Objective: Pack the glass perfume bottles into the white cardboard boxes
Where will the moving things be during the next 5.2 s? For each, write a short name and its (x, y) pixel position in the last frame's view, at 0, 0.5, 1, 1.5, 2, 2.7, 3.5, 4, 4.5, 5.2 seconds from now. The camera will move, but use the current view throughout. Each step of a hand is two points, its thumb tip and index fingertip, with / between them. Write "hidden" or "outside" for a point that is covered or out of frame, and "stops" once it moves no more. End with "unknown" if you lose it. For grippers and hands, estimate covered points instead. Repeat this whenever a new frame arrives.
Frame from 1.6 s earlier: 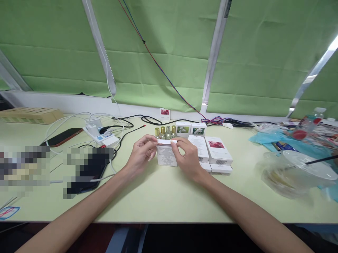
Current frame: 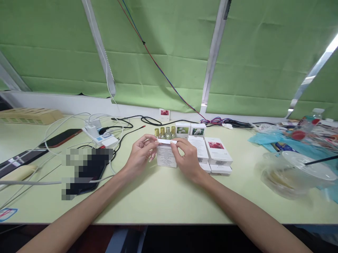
right hand: (173, 144)/(171, 151) (173, 144)/(170, 151) (174, 143)/(175, 148) (174, 143)/(175, 136) (175, 143)/(170, 140) (175, 143)/(169, 141) stops

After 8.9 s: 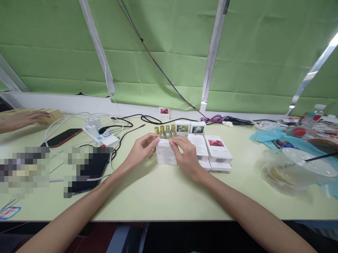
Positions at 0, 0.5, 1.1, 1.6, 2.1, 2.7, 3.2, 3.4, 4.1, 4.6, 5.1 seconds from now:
white perfume box with green picture: (166, 152) (167, 152) (166, 152) (166, 152) (166, 152) (166, 152) (167, 152) (166, 152) (162, 153) (160, 157) (159, 156)
left hand: (161, 139)/(161, 140) (162, 140)/(161, 141) (163, 140)/(162, 141) (163, 140)/(162, 140) (163, 141)/(162, 141) (163, 141)/(162, 141) (162, 141)/(162, 142) (165, 145)/(164, 141) (160, 138)/(160, 137) (157, 135)/(160, 138) (154, 135)/(156, 139)
right hand: (172, 143)/(167, 144) (172, 143)/(167, 144) (167, 146)/(166, 139) (168, 147)/(165, 138) (167, 147)/(164, 138) (168, 146)/(164, 139) (168, 146)/(163, 140) (168, 147)/(164, 141) (161, 158)/(159, 145) (160, 160)/(154, 146) (157, 161)/(154, 146)

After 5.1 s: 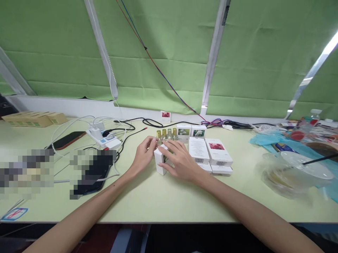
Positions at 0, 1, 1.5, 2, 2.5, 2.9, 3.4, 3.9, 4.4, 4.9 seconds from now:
white perfume box with green picture: (163, 159) (175, 148) (174, 147) (175, 147) (180, 142) (181, 140) (182, 139) (182, 137) stops
left hand: (158, 139)/(159, 142) (161, 142)/(161, 146) (163, 143)/(162, 147) (163, 144)/(163, 148) (163, 145)/(163, 148) (164, 146)/(164, 149) stops
right hand: (160, 164)/(158, 148) (175, 149)/(173, 142) (174, 147)/(171, 141) (176, 146)/(173, 141) (182, 142)/(178, 135) (184, 140)/(179, 134) (183, 139)/(179, 133) (185, 138)/(179, 132) (184, 137)/(178, 125) (180, 139)/(176, 122)

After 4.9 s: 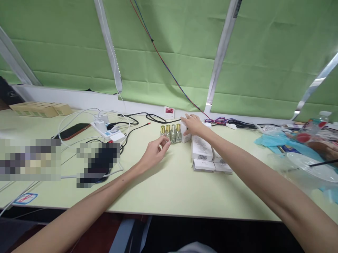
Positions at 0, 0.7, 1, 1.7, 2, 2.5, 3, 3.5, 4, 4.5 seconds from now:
glass perfume bottle with gold cap: (178, 134) (178, 134) (178, 134) (178, 134) (178, 134) (178, 134) (177, 134) (177, 134) (179, 140) (178, 142)
left hand: (171, 142)/(170, 145) (171, 143)/(171, 145) (172, 143)/(171, 145) (171, 143)/(170, 146) (171, 144)/(170, 146) (172, 148)/(171, 151) stops
right hand: (184, 135)/(180, 118) (181, 134)/(179, 120) (180, 134)/(179, 120) (176, 132)/(182, 121) (176, 126)/(182, 116) (177, 127)/(174, 122) (178, 128)/(173, 124) (179, 127)/(174, 125) (180, 132)/(176, 128) (178, 135)/(176, 134)

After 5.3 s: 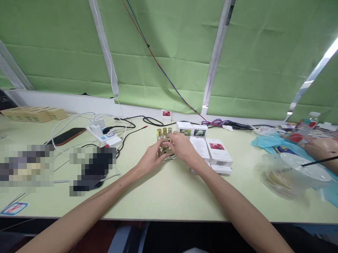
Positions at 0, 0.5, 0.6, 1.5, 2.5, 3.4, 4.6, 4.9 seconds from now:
glass perfume bottle with gold cap: (170, 148) (169, 148) (169, 148) (169, 148) (169, 148) (170, 147) (168, 148) (163, 152)
white perfume box with yellow picture: (200, 148) (200, 148) (200, 148) (198, 149) (190, 128) (197, 120) (184, 139) (176, 145)
right hand: (168, 142)/(167, 142) (187, 149)/(185, 133) (188, 155)/(185, 136) (194, 152)/(186, 138) (199, 125)/(200, 120) (203, 121)/(202, 117) (178, 149)/(189, 128) (176, 157)/(178, 132)

